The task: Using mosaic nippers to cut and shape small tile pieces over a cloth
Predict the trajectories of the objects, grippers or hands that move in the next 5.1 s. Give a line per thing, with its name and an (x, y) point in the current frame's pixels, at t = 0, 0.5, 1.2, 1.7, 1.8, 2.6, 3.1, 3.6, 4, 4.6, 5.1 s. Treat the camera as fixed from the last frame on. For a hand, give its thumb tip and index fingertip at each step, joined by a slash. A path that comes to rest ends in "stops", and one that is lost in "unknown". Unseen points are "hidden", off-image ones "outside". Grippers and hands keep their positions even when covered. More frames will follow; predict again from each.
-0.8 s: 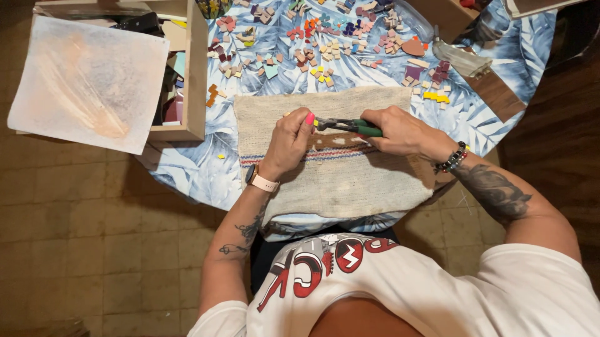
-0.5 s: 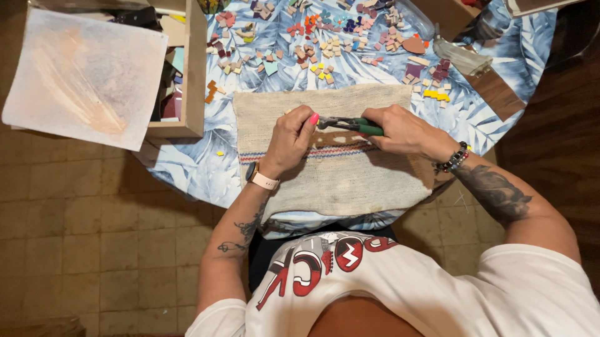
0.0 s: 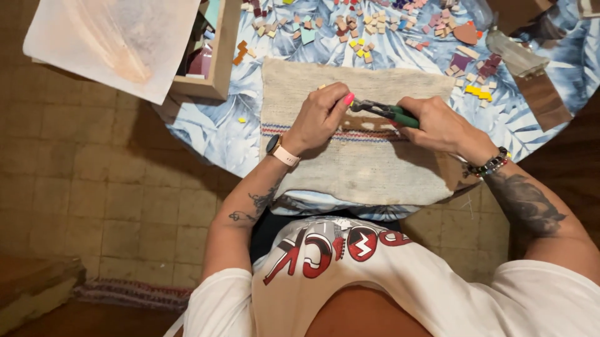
green-handled mosaic nippers: (382, 110) (385, 110) (385, 115) (385, 118) (385, 124) stops
small yellow tile piece: (351, 103) (352, 103) hidden hidden hidden (248, 136) (242, 125) stops
left hand: (350, 96)/(347, 108) (353, 92)/(348, 110) (355, 101)/(351, 114) (322, 119)/(315, 124) (282, 131)/(277, 135) (243, 142)/(233, 135) (233, 126)/(227, 123) (233, 124)/(226, 124) (237, 124)/(223, 126) (350, 60)/(351, 54) (356, 46)/(359, 43)
right hand: (403, 132)/(399, 118) (405, 132)/(405, 120) (405, 134)/(407, 122) (402, 139)/(407, 118) (402, 142)/(407, 121) (400, 139)/(409, 123) (399, 138)/(407, 122) (399, 139)/(408, 123) (398, 139)/(407, 123) (402, 140)/(413, 124) (400, 137)/(412, 127)

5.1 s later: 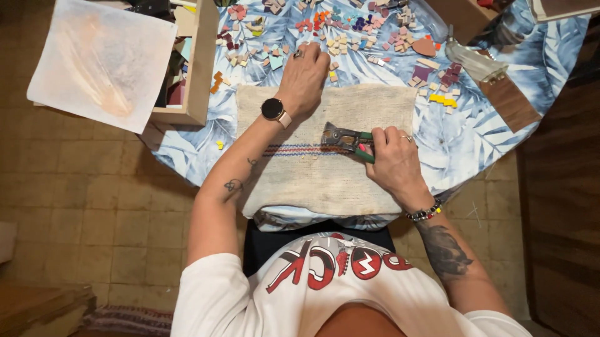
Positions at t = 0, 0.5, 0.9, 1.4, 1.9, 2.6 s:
green-handled mosaic nippers: (352, 141) (362, 137) (391, 120) (378, 126) (350, 124) (350, 125)
left hand: (319, 70)/(322, 68) (309, 118)/(313, 112) (328, 149)/(318, 137) (339, 145)/(335, 143) (326, 141)/(333, 137) (316, 140)/(325, 131)
right hand: (369, 150)/(378, 140) (375, 152)/(381, 134) (390, 143)/(393, 130) (362, 153)/(365, 138) (337, 149)/(341, 133) (335, 148)/(341, 129)

